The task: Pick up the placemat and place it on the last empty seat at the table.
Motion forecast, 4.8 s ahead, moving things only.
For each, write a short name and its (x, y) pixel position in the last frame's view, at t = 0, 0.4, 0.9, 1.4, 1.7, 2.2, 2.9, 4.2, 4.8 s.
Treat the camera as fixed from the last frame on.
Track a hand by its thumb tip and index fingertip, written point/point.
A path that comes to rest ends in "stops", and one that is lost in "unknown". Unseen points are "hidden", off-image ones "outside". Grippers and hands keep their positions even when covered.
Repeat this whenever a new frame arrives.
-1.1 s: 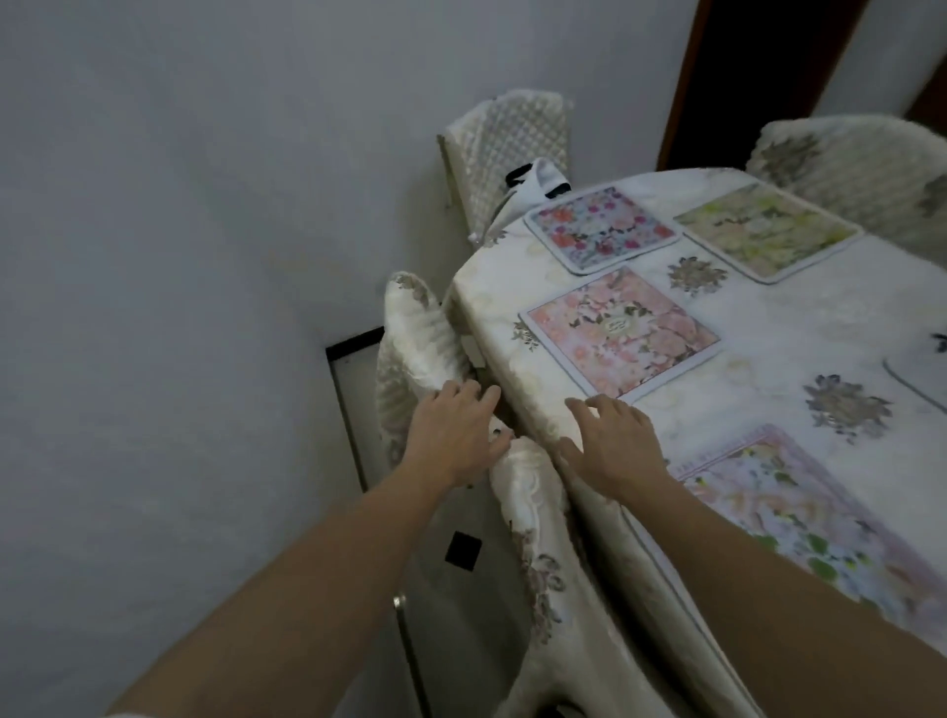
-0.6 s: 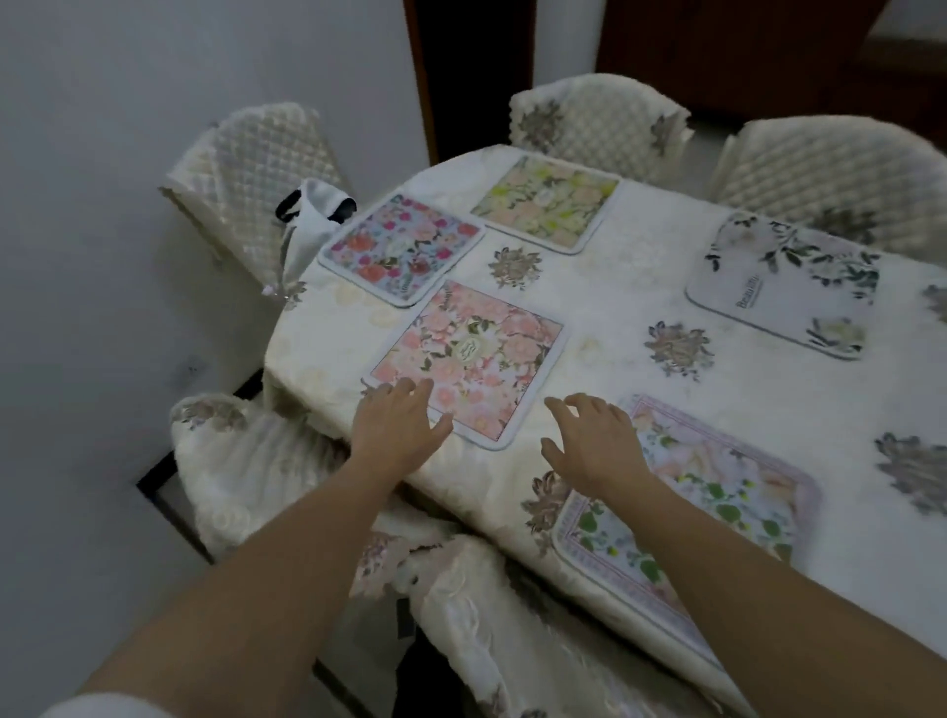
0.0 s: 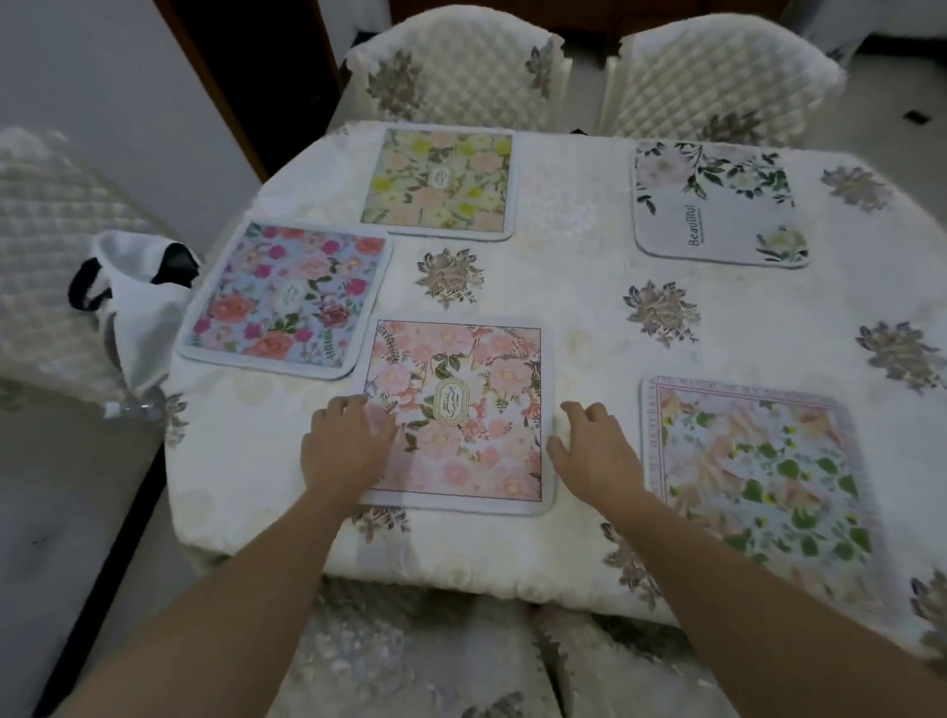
pink floral placemat: (453, 409) (451, 408) (450, 414) (437, 438) (442, 442) stops
left hand: (389, 418)/(364, 406) (369, 400)/(345, 387) (362, 386)/(358, 389) (345, 413)/(339, 422) (351, 418)/(341, 418) (351, 427)/(337, 422) (404, 431)/(407, 398) (422, 443)/(418, 396) (415, 441)/(398, 393)
right hand: (554, 438)/(567, 411) (541, 414)/(562, 406) (548, 405)/(548, 416) (537, 434)/(535, 449) (542, 440)/(541, 455) (541, 444)/(541, 464) (464, 456)/(472, 417) (440, 449)/(464, 406) (486, 463)/(524, 413)

